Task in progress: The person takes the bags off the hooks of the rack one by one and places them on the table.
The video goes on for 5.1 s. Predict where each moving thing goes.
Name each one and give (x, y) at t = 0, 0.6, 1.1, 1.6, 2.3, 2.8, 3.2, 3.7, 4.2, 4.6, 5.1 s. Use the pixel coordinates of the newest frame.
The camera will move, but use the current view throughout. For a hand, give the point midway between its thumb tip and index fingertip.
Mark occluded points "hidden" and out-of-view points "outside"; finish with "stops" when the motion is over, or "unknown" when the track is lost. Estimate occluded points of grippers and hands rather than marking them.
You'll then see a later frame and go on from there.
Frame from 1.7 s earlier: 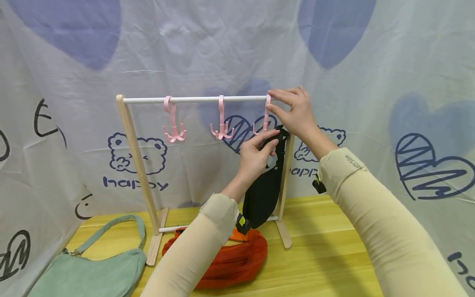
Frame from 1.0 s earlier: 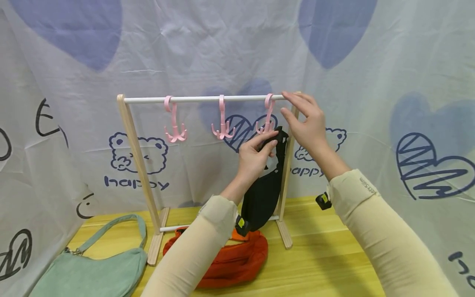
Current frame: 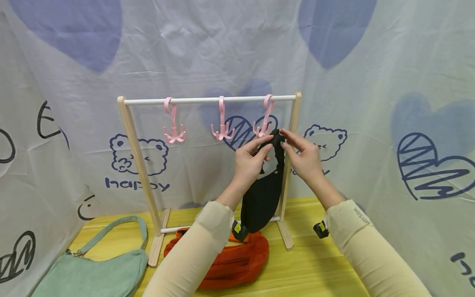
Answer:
black shoulder bag: (261, 198) (261, 198) (260, 199) (261, 198) (261, 199) (258, 201) (255, 213) (251, 212) (249, 220) stops
left hand: (269, 141) (267, 142) (267, 142) (271, 136) (271, 137) (266, 139) (261, 139) (256, 141) (248, 143) (234, 144) (225, 153)
right hand: (279, 137) (276, 136) (279, 138) (283, 134) (284, 135) (281, 140) (276, 147) (278, 163) (280, 182) (279, 189) (283, 189)

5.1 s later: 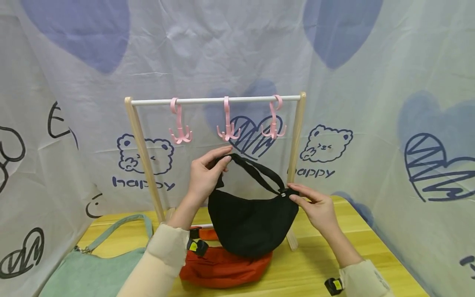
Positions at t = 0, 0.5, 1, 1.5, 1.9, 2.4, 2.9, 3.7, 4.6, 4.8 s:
black shoulder bag: (252, 221) (256, 220) (265, 222) (268, 224) (270, 224) (272, 226) (281, 227) (307, 231) (330, 233) (332, 235)
left hand: (229, 153) (231, 173) (236, 196) (227, 193) (224, 194) (225, 198) (233, 196) (258, 202) (281, 206) (283, 207)
right hand: (287, 189) (298, 186) (308, 187) (312, 189) (314, 191) (316, 192) (326, 189) (345, 188) (358, 187) (359, 188)

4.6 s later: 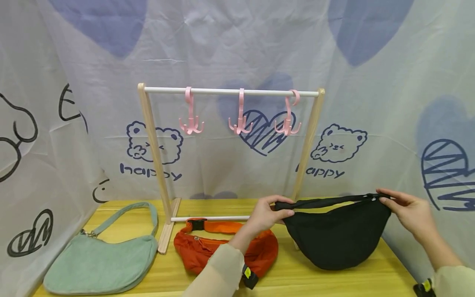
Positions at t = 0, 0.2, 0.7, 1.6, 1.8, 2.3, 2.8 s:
black shoulder bag: (338, 234) (340, 237) (341, 243) (338, 253) stops
left hand: (290, 204) (292, 205) (292, 207) (288, 214) stops
right hand: (370, 190) (370, 191) (368, 198) (361, 213) (361, 214) (359, 216) (359, 218)

